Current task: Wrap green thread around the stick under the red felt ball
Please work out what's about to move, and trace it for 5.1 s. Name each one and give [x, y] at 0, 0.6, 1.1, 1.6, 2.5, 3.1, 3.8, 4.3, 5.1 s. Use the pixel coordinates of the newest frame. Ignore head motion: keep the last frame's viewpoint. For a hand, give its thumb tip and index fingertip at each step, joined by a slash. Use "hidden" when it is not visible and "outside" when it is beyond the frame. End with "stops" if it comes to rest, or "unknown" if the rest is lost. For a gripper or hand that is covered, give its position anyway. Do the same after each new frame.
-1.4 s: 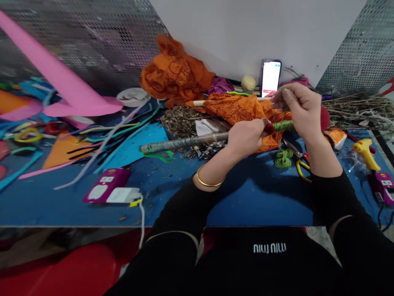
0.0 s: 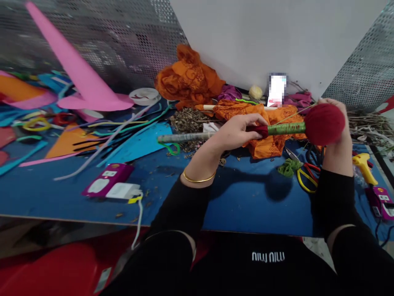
stick with red felt ball: [259, 131] [259, 113] [265, 120] [265, 124] [265, 133] [264, 134] [252, 125] [256, 122] [258, 115]
small tan twine ball: [312, 119] [277, 126] [282, 129] [280, 125] hidden hidden hidden hidden [280, 122]
green yarn bundle: [288, 168] [288, 168] [288, 168] [288, 168] [288, 168] [288, 168] [287, 172] [296, 173] [289, 175]
left hand: [261, 135]/[266, 129] [260, 120]/[263, 110] [269, 125]/[274, 119] [267, 127]/[272, 122] [270, 135]/[272, 132] [268, 136]/[274, 125] [256, 130]/[260, 124] [254, 128]/[256, 118] [258, 123]/[260, 113]
right hand: [322, 97]/[320, 106] [268, 120]/[268, 131] [287, 107]/[284, 124] [282, 112]/[279, 127] [276, 114]/[269, 120] [278, 114]/[272, 120] [322, 100]/[321, 109] [302, 109]/[308, 117] [281, 122]/[274, 133]

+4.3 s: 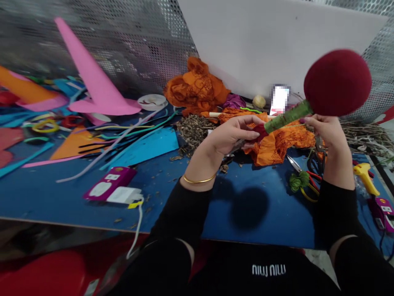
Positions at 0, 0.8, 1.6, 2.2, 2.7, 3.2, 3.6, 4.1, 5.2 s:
stick with red felt ball: [261, 131] [263, 124] [269, 131] [268, 136] [267, 140] [266, 143] [267, 143] [263, 138] [266, 134]
small tan twine ball: hidden [285, 132] [285, 142] hidden hidden hidden hidden hidden hidden
green yarn bundle: [298, 182] [293, 184] [293, 184] [297, 181] [299, 181] [299, 181] [299, 181] [299, 181] [311, 174]
left hand: [259, 137]/[261, 127] [263, 132]/[264, 122] [272, 136]/[273, 128] [271, 140]/[272, 134] [273, 144]/[273, 137] [270, 144]/[271, 136] [271, 145]/[276, 130] [268, 140]/[273, 134] [266, 140]/[271, 129]
right hand: [304, 119]/[310, 127] [287, 133]/[278, 143] [293, 121]/[290, 141] [287, 130]/[280, 139] [281, 126]/[274, 132] [277, 124]/[277, 133] [281, 121]/[280, 130] [292, 115]/[289, 127] [299, 118]/[302, 126]

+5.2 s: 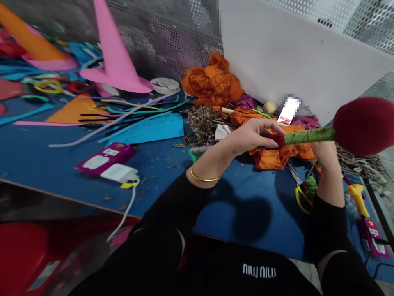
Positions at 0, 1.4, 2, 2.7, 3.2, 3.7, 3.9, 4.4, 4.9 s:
stick with red felt ball: [277, 141] [277, 134] [277, 138] [278, 149] stops
small tan twine ball: hidden [292, 149] [298, 144] [293, 135] [300, 132] [300, 133] [306, 130] [294, 135] [299, 135]
left hand: [277, 146]/[282, 137] [282, 140]/[281, 138] [277, 144]/[282, 140] [281, 153]/[281, 148] [280, 152]/[281, 147] [280, 152]/[280, 147] [280, 150]/[280, 145] [280, 153]/[283, 146] unknown
right hand: [307, 132]/[308, 140] [301, 137]/[291, 150] [298, 150]/[291, 160] [294, 132]/[291, 142] [303, 129]/[293, 139] [305, 129]/[294, 139] [314, 128]/[298, 135] [296, 132]/[285, 140] [297, 130]/[288, 137]

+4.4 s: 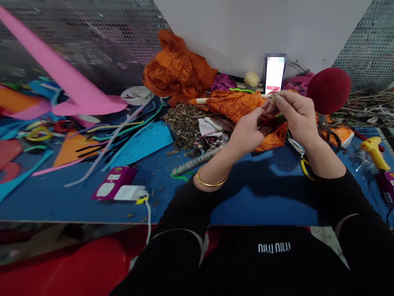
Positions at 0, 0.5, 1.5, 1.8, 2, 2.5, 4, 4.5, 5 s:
stick with red felt ball: [266, 126] [267, 124] [270, 121] [270, 121] [271, 121] [272, 123] [263, 129] [257, 120] [259, 110]
small tan twine ball: [275, 100] [282, 98] [296, 93] [297, 91] [297, 90] [288, 91] hidden hidden hidden
green yarn bundle: hidden hidden hidden hidden hidden hidden hidden [329, 156] [302, 153]
right hand: [275, 96]/[268, 111] [279, 92]/[273, 106] [298, 93]/[283, 108] [299, 91]/[283, 106] [299, 90]/[283, 105] [290, 92]/[277, 109] [276, 92]/[272, 105] [341, 79]/[337, 88] unknown

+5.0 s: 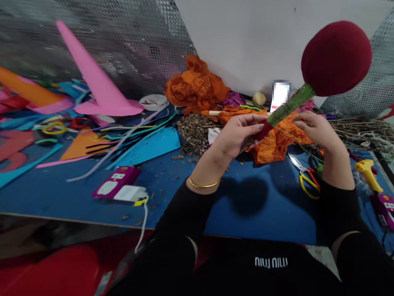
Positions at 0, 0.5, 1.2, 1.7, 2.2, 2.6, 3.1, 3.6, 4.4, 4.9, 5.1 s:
stick with red felt ball: [265, 127] [265, 123] [275, 129] [276, 123] [262, 125] [252, 130] [252, 135] [250, 132] [259, 139] stops
small tan twine ball: hidden [290, 121] [292, 136] hidden hidden hidden hidden [277, 133] [284, 153] [295, 200] [303, 213]
left hand: [267, 128]/[268, 122] [265, 122]/[268, 117] [274, 133]/[280, 122] [273, 126]/[279, 119] [268, 106]/[270, 112] [260, 110]/[258, 121] [258, 114]/[257, 126] [253, 108]/[252, 125] [267, 121]/[264, 132] [268, 122]/[264, 132] [262, 116]/[259, 129]

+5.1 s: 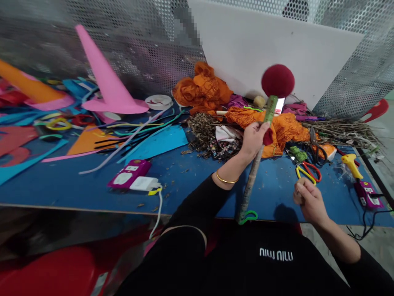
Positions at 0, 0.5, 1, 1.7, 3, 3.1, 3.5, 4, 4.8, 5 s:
stick with red felt ball: [264, 136] [246, 122] [251, 126] [257, 126] [264, 132] stops
small tan twine ball: [299, 194] [322, 174] hidden hidden hidden hidden hidden hidden hidden hidden
yellow hot glue gun: [352, 164] [352, 164] [352, 164] [351, 162] [383, 157] [371, 159] [297, 169] [272, 168] [286, 160] [286, 159]
left hand: [266, 115]/[263, 126] [249, 104]/[248, 116] [254, 107]/[253, 119] [257, 106]/[259, 120] [263, 117]/[270, 128] [265, 117]/[271, 129] [267, 116]/[272, 131] [267, 117]/[272, 131] [267, 119]/[268, 127] [268, 120]/[268, 127]
right hand: [298, 186]/[300, 195] [322, 170]/[322, 174] unknown

